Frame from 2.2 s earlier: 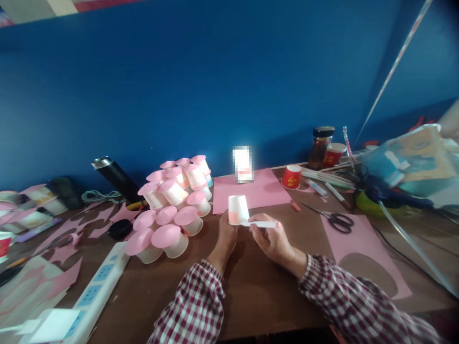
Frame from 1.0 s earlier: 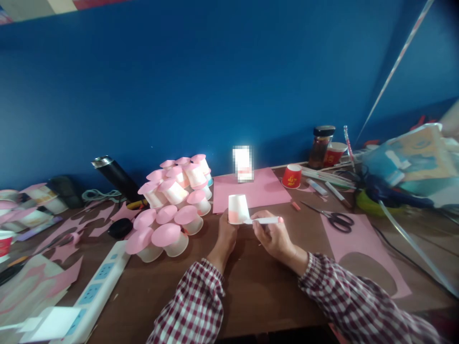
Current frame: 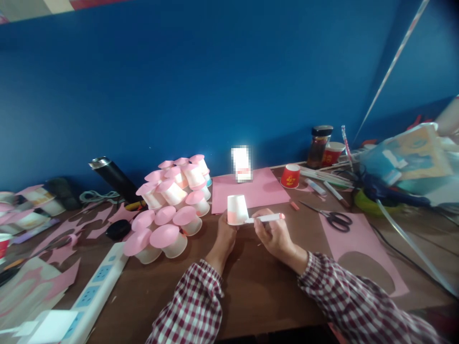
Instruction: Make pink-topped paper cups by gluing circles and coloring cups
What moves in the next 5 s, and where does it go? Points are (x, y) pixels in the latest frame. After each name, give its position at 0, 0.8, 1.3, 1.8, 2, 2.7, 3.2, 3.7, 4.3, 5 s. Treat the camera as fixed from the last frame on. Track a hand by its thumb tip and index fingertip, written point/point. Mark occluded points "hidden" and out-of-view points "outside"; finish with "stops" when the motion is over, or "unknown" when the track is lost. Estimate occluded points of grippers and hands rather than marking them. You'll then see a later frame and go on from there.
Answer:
white paper cup with pink coloring: (237, 210) (236, 210) (237, 210) (236, 210) (235, 210) (237, 211) (235, 211) (236, 208) (244, 217) (249, 214)
white marker with pink end: (265, 218) (266, 218) (269, 216) (266, 216) (267, 215) (270, 215) (268, 215) (279, 212) (265, 210) (268, 210)
left hand: (243, 215)/(240, 218) (241, 214)/(238, 218) (246, 216)/(240, 218) (244, 214)/(240, 218) (244, 214)/(241, 216) (250, 217)/(247, 214) (247, 216)/(245, 214) (244, 212)/(244, 211) (251, 215)/(256, 211) (248, 218)/(240, 201)
right hand: (257, 219)/(254, 220) (256, 219)/(254, 221) (258, 217)/(257, 219) (257, 218)/(255, 220) (258, 217)/(256, 219) (260, 217)/(258, 218) (258, 217)/(256, 219) (268, 208)/(263, 203) (254, 215)/(254, 201) (256, 211)/(259, 198)

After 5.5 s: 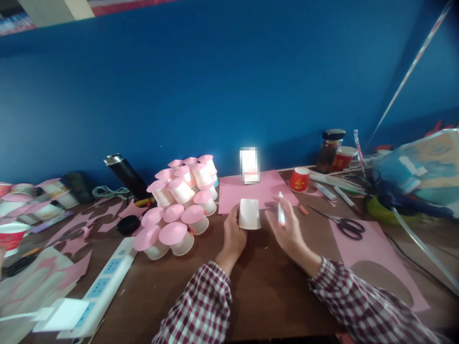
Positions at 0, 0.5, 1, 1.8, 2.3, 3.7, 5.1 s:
white marker with pink end: (281, 210) (279, 220) (275, 221) (274, 220) (276, 219) (278, 217) (279, 215)
right hand: (269, 211)/(272, 198) (267, 221)/(263, 220) (265, 221)/(262, 224) (265, 219)/(262, 224) (267, 218)/(264, 224) (269, 216)/(267, 221) (270, 215)/(268, 220)

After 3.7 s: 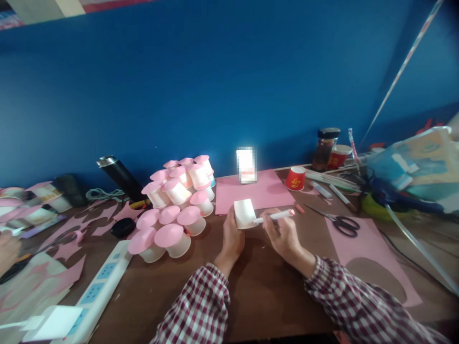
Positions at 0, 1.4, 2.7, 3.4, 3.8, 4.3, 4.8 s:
white marker with pink end: (275, 216) (275, 215) (278, 213) (276, 214) (279, 213) (280, 212) (284, 209)
left hand: (245, 218)/(242, 204) (247, 217)/(240, 206) (253, 218)/(245, 209) stops
right hand: (265, 216)/(263, 221) (266, 215)/(264, 220) (268, 212)/(267, 221) (268, 212)/(267, 222) (271, 211)/(267, 217) (271, 210)/(267, 217) (274, 207)/(268, 209)

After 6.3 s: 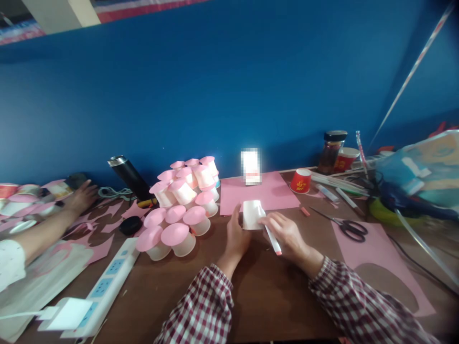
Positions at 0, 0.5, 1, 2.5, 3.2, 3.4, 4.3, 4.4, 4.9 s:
white marker with pink end: (271, 234) (280, 222) (278, 222) (278, 220) (281, 218) (280, 217) (281, 217) stops
right hand: (266, 228)/(257, 224) (269, 221)/(264, 218) (268, 220)/(267, 225) (269, 218)/(268, 225) (271, 216)/(270, 222) (270, 216)/(269, 223) (273, 215)/(271, 222) stops

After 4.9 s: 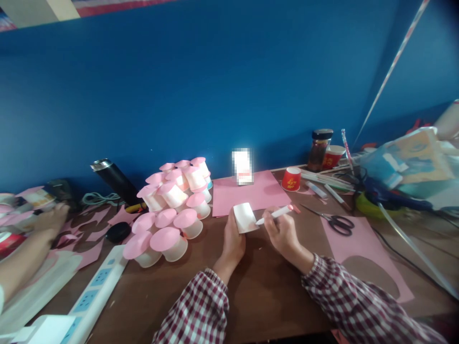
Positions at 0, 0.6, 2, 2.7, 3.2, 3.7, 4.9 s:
left hand: (252, 222)/(243, 210) (251, 222)/(239, 208) (240, 215)/(237, 208) (250, 222)/(238, 203) (238, 221)/(228, 201) (236, 221)/(231, 201) (238, 219)/(233, 201)
right hand: (266, 213)/(264, 219) (265, 214)/(264, 221) (269, 210)/(264, 209) (260, 221)/(260, 215) (254, 222)/(259, 209) (262, 217)/(258, 217) (259, 220)/(257, 222)

